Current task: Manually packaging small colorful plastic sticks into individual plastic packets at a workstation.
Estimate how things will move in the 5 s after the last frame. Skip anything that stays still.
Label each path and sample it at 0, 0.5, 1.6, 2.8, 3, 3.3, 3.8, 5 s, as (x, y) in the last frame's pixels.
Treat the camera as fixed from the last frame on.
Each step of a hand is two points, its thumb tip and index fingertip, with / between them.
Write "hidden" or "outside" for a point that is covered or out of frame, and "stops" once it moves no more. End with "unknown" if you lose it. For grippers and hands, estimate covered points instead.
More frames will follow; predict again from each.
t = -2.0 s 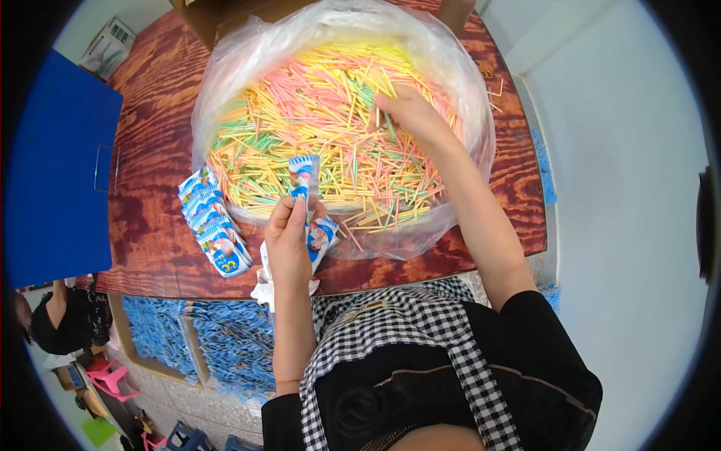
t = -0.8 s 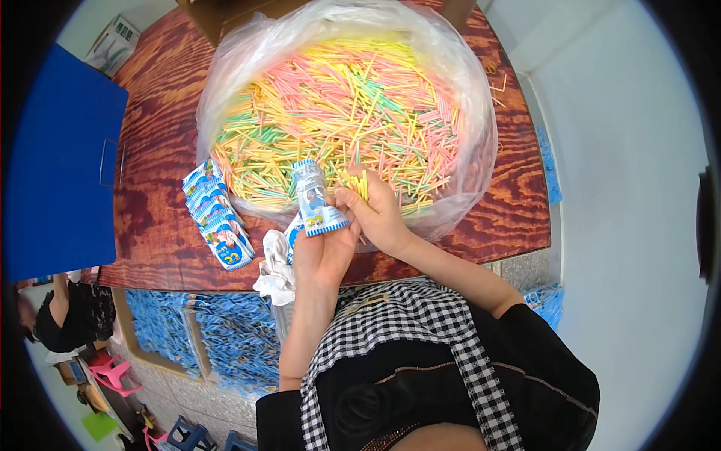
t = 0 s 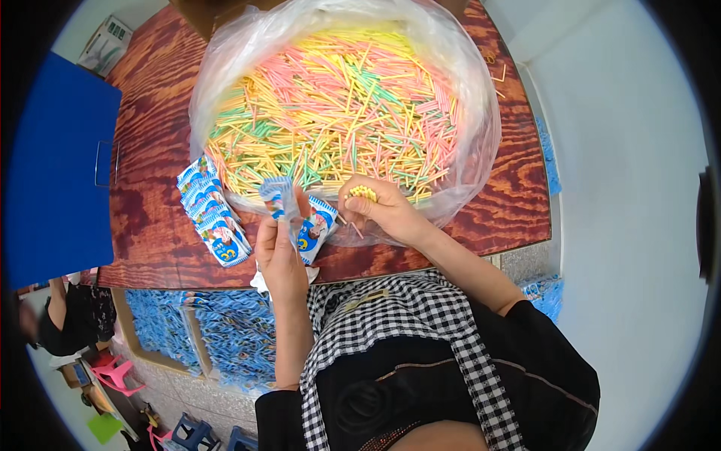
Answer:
blue and white printed packet: (282, 206) (297, 218) (266, 214) (286, 235) (286, 237) (291, 239) (333, 228) (306, 243)
bunch of yellow plastic sticks: (362, 194) (357, 201) (355, 208) (355, 211) (355, 211) (359, 207) (349, 175) hidden
left hand: (285, 222)/(291, 207) (296, 236)/(308, 228) (262, 233)/(266, 223) (276, 241)/(276, 236) (276, 245)/(276, 238) (279, 246)/(280, 237) (323, 228)/(325, 223) (309, 241)/(307, 228)
right hand: (345, 202)/(341, 206) (342, 210)/(334, 209) (339, 216)/(334, 219) (339, 221)/(333, 222) (338, 221)/(332, 222) (341, 216)/(336, 220) (342, 159)/(328, 168) (322, 232)/(309, 224)

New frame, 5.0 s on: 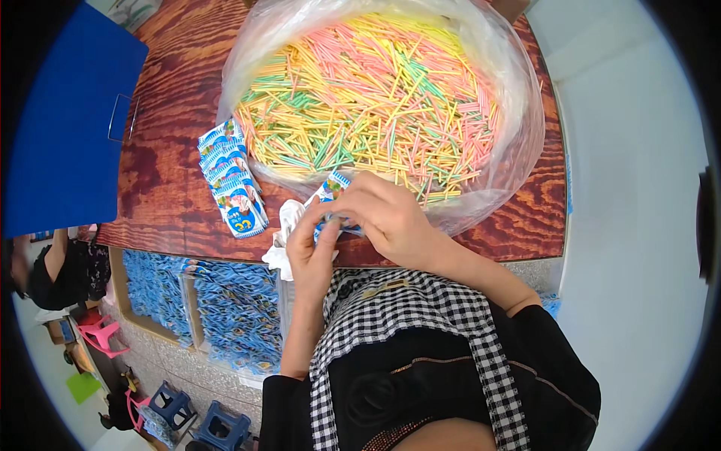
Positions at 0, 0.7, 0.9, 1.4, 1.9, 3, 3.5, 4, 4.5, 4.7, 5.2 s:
blue and white printed packet: (336, 223) (236, 212) (240, 205) (247, 217) stops
blue and white printed packet: (331, 189) (331, 189) (338, 208) (366, 203) (370, 195) (396, 210) (380, 192) (389, 183) (367, 125) (414, 124) (387, 149)
bunch of mostly pink plastic sticks: hidden hidden hidden hidden hidden hidden (464, 88) (459, 88) (396, 140) (393, 195) (405, 141)
left hand: (334, 222)/(334, 208) (217, 205)/(221, 212) (223, 194)/(216, 195) (300, 202)/(296, 189) (304, 200)/(316, 188) (347, 212)/(347, 210) (341, 203)/(343, 201) (347, 198)/(347, 196) (339, 146)/(346, 136) (367, 134)/(377, 130) (355, 168)/(371, 166)
right hand: (354, 214)/(343, 204) (349, 199)/(361, 186) (343, 198)/(355, 187) (358, 187)/(358, 182) (360, 188)/(367, 185) (371, 193)/(377, 192) (469, 93)/(466, 81) (457, 89)/(460, 83) (396, 133)/(389, 147) (380, 165)/(372, 175) (394, 134)/(392, 134)

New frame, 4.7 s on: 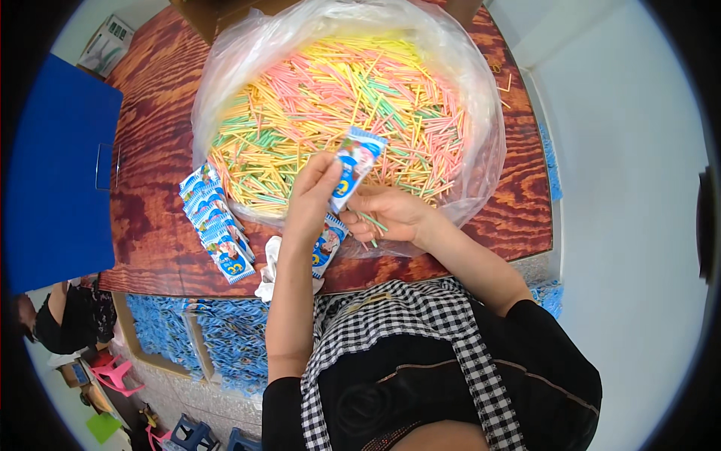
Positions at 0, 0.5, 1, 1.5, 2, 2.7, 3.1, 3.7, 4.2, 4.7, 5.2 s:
blue and white printed packet: (355, 167) (331, 195) (322, 188) (328, 182) (384, 228) (297, 236) (303, 235) (352, 246) (400, 255) (285, 239) (280, 234)
bunch of mostly pink plastic sticks: (366, 220) (371, 164) (404, 127) (377, 163) (374, 178) (371, 199) (388, 167) (394, 177) (383, 196) (372, 217) (371, 219)
left hand: (332, 165)/(341, 158) (327, 198)/(341, 194) (312, 192)/(330, 177) (327, 182)/(348, 170) (363, 221)/(365, 215) (287, 238)/(290, 225) (290, 237)/(291, 227) (331, 240)/(335, 235) (372, 248)/(370, 248) (274, 245)/(277, 234) (270, 242)/(273, 232)
right hand: (349, 193)/(343, 204) (358, 160)/(356, 160) (391, 126)/(378, 126) (363, 161)/(356, 159) (357, 215)/(346, 200) (357, 207)/(348, 209) (381, 169)/(377, 163) (377, 179)/(371, 185) (360, 214)/(353, 210) (358, 225)/(352, 223) (357, 229)/(351, 225)

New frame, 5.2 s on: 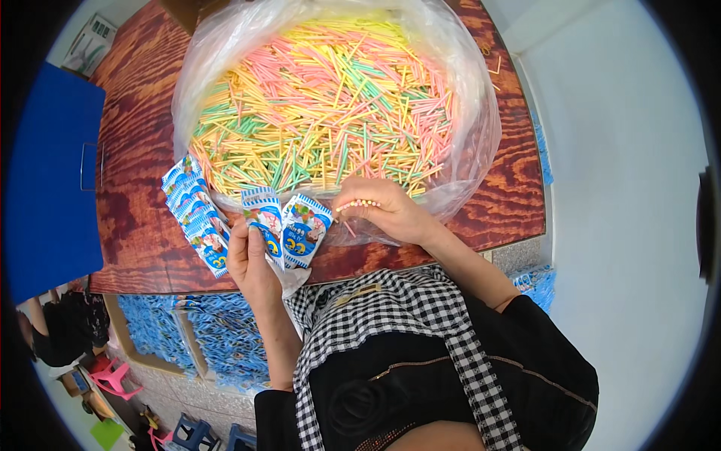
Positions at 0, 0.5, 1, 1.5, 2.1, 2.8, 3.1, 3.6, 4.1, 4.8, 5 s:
blue and white printed packet: (264, 223) (259, 227) (317, 223) (339, 213) (337, 216) (324, 213) (316, 214) (322, 214) (314, 255) (207, 229) (211, 238)
bunch of mostly pink plastic sticks: (358, 204) (355, 206) (373, 152) (354, 155) (356, 169) hidden hidden hidden hidden hidden hidden
single yellow plastic stick: hidden hidden hidden hidden hidden (318, 136) (319, 132) (316, 188) hidden hidden hidden
left hand: (254, 232)/(257, 221) (248, 235)/(251, 226) (294, 222)/(298, 214) (319, 213)/(322, 212) (316, 217)/(322, 213) (302, 224)/(299, 209) (296, 226)/(292, 211) (301, 224)/(302, 208) (310, 257)/(309, 241) (211, 228)/(184, 228) (207, 234)/(176, 237)
right hand: (343, 215)/(337, 211) (338, 216)/(330, 212) (347, 161)/(338, 171) (355, 133)/(335, 139) (349, 158)/(332, 159) (320, 143)/(314, 135) (324, 134)/(323, 128) (322, 176)/(316, 169) (303, 251)/(300, 242) (312, 218)/(318, 197) (310, 217)/(318, 200)

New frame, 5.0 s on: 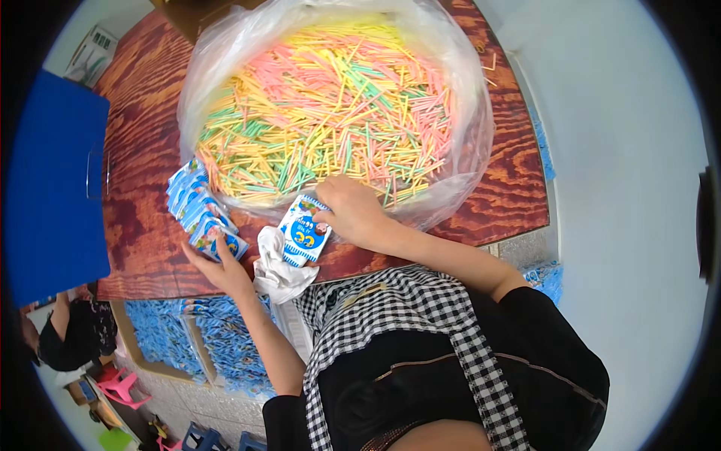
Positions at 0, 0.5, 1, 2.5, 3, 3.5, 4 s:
blue and white printed packet: (306, 225) (307, 222) (314, 228) (322, 180) (394, 172) (319, 182) (385, 232)
bunch of green and yellow plastic sticks: hidden (373, 90) (373, 90) (373, 77) (364, 118) (355, 164) hidden
left hand: (214, 237)/(183, 241) (304, 230)/(290, 223) (293, 226)/(294, 225) (306, 185)/(307, 179) (383, 167)/(383, 155) (319, 183)/(333, 179) (351, 220)/(348, 217)
right hand: (316, 217)/(323, 199) (317, 211)/(316, 203) (321, 196)/(325, 192) (384, 95)/(391, 86) (377, 166)/(369, 161) (346, 164)/(345, 162) (345, 189)/(338, 178)

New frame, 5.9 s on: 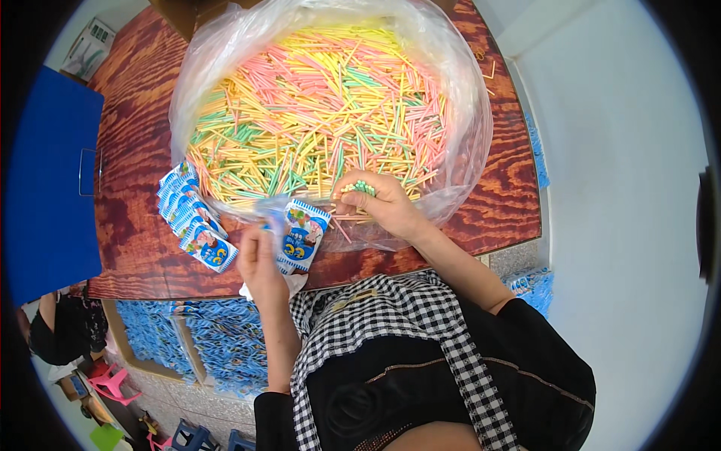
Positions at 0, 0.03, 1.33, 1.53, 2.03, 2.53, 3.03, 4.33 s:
blue and white printed packet: (272, 223) (260, 228) (236, 233) (242, 229) (247, 222) (255, 220) (266, 220) (344, 224)
left hand: (277, 238)/(282, 235) (263, 238)/(270, 233) (226, 239)/(244, 230) (231, 234)/(248, 223) (237, 231)/(254, 216) (248, 224)/(259, 214) (259, 227)/(267, 217) (324, 226)/(324, 224)
right hand: (343, 196)/(335, 197) (343, 197)/(335, 198) (337, 205)/(329, 205) (337, 206)/(328, 207) (338, 203)/(330, 204) (339, 203)/(332, 203) (338, 205)/(330, 205) (336, 156)/(328, 170)

